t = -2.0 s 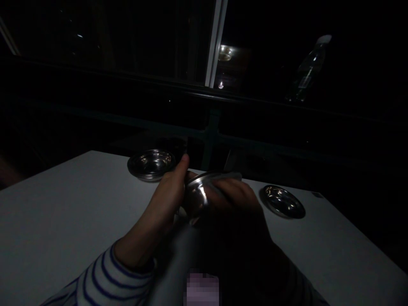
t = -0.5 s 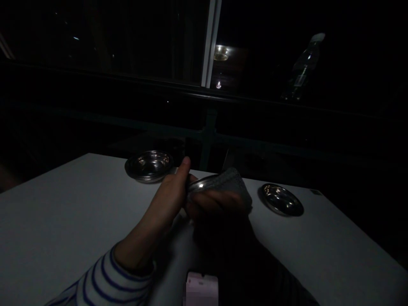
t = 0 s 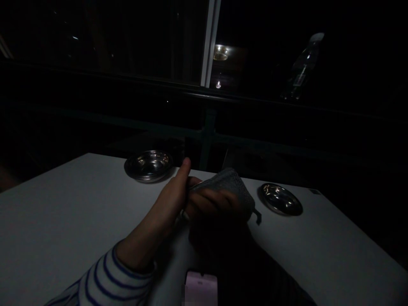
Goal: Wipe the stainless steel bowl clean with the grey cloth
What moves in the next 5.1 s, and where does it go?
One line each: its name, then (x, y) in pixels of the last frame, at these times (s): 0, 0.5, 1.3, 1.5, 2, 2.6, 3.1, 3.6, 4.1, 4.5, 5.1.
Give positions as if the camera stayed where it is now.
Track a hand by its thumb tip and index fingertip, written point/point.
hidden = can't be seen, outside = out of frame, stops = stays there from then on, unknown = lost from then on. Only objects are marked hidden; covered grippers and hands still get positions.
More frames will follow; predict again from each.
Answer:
stainless steel bowl: (203, 194) (201, 192) (202, 190) (199, 190) (198, 187) (202, 183) (203, 181) (201, 189) (200, 190) (202, 192) (198, 190)
grey cloth: (229, 185) (226, 180) (223, 186) (227, 178) (221, 177) (222, 176) (222, 178) (213, 193) (214, 193) (218, 192) (223, 184)
left hand: (191, 158)/(205, 191) (186, 159)/(191, 183) (188, 160)/(192, 178) (191, 161)/(194, 177) (186, 159)/(192, 176) (198, 165)/(201, 179) (198, 167)/(201, 182) (195, 164)/(196, 181) (192, 161)/(190, 184) (195, 163)/(193, 183) (195, 166)/(201, 182)
right hand: (193, 222)/(185, 203) (198, 217)/(192, 194) (226, 192)/(217, 174) (201, 212)/(194, 192) (200, 216)/(191, 196) (203, 213)/(194, 194) (201, 209)/(194, 192) (215, 193)/(209, 177) (218, 193)/(211, 174) (223, 190)/(215, 174) (190, 222)/(180, 207)

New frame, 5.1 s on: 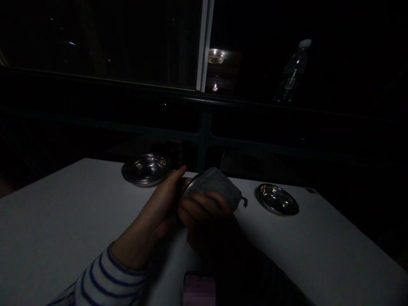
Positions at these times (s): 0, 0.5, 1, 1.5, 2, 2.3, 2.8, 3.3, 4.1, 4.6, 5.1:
grey cloth: (219, 186) (217, 184) (215, 182) (216, 191) (218, 190) (219, 192) (214, 198) (214, 195) (219, 185) (212, 188) (220, 194)
left hand: (190, 169)/(197, 185) (192, 169)/(192, 187) (189, 166)/(190, 183) (187, 164)/(190, 175) (195, 168)/(199, 181) (196, 170)/(200, 182) (197, 173)/(201, 179) (192, 167)/(194, 180) (197, 170)/(197, 188) (188, 165)/(191, 181) (183, 164)/(187, 173)
right hand: (187, 224)/(176, 210) (190, 219)/(181, 205) (203, 205)/(199, 186) (223, 191)/(213, 176) (226, 189)/(216, 173) (226, 189)/(216, 173) (218, 195)/(210, 178) (219, 195)/(212, 177) (189, 220)/(179, 204) (210, 198)/(205, 181) (226, 186)/(219, 173)

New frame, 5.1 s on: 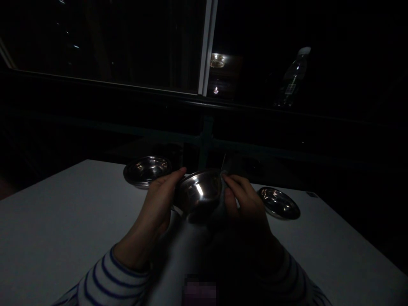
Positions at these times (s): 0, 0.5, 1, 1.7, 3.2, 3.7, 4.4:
grey cloth: (222, 197) (215, 192) (215, 185) (216, 185) (215, 186) (217, 193) (214, 193)
left hand: (186, 167)/(189, 176) (190, 170)/(193, 182) (193, 172)/(197, 186) (198, 178)/(202, 188) (197, 174)/(193, 193) (192, 169)/(193, 185) (200, 178)/(202, 192)
right hand: (228, 190)/(221, 176) (218, 200)/(211, 183) (207, 208)/(204, 189) (198, 212)/(194, 197) (196, 218)/(190, 198) (222, 198)/(214, 181) (217, 201)/(211, 184)

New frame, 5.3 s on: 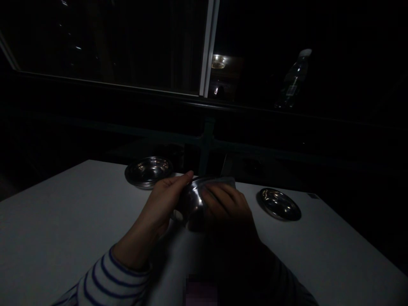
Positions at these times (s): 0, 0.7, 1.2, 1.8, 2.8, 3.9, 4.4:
stainless steel bowl: (198, 201) (201, 196) (199, 199) (203, 202) (208, 201) (206, 202) (202, 198)
grey cloth: (219, 184) (226, 193) (221, 182) (218, 192) (223, 192) (224, 189) (221, 181)
left hand: (196, 173)/(193, 189) (190, 168)/(192, 178) (194, 170)/(194, 183) (200, 174)/(199, 192) (203, 178)/(204, 189) (204, 181)/(208, 186) (198, 174)/(199, 185)
right hand: (206, 210)/(200, 193) (231, 190)/(223, 177) (215, 204)/(209, 186) (222, 199)/(214, 182) (225, 194)/(218, 180) (231, 191)/(222, 177) (210, 209)/(205, 192)

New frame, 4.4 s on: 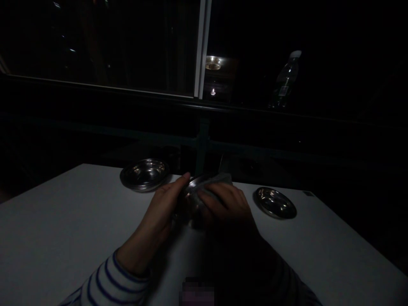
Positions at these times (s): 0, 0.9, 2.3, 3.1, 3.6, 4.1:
stainless steel bowl: (196, 200) (200, 196) (200, 198) (203, 200) (196, 209) (193, 213)
grey cloth: (215, 182) (221, 181) (223, 192) (222, 195) (218, 185) (217, 191)
left hand: (192, 176)/(194, 187) (199, 184)/(202, 193) (190, 175)/(194, 187) (192, 178)/(195, 194) (194, 177)/(200, 198) (195, 181)/(201, 195)
right hand: (204, 210)/(199, 193) (203, 214)/(197, 195) (227, 189)/(220, 176) (228, 189)/(220, 178) (200, 210)/(196, 196) (188, 227)/(183, 217)

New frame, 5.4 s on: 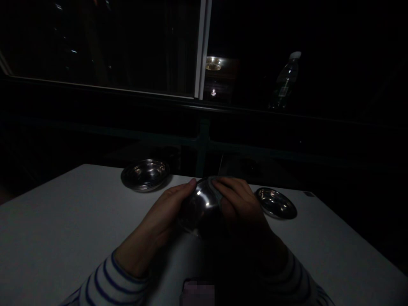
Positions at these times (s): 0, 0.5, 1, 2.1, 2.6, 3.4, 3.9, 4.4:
stainless steel bowl: (201, 205) (197, 200) (199, 198) (199, 191) (202, 201) (202, 203) (198, 198) (196, 197)
grey cloth: (216, 191) (217, 183) (223, 194) (220, 184) (220, 181) (221, 182) (224, 195) (217, 202)
left hand: (200, 181)/(205, 192) (196, 180)/(198, 191) (188, 174)/(193, 181) (191, 176)/(195, 184) (199, 184)/(203, 186) (199, 185)/(205, 190) (188, 173)/(191, 183) (189, 174)/(191, 185)
right hand: (224, 198)/(213, 182) (199, 219)/(193, 199) (229, 190)/(219, 178) (197, 218)/(188, 203) (217, 199)/(209, 184) (214, 203)/(207, 187) (230, 189)/(221, 177) (221, 195)/(213, 182)

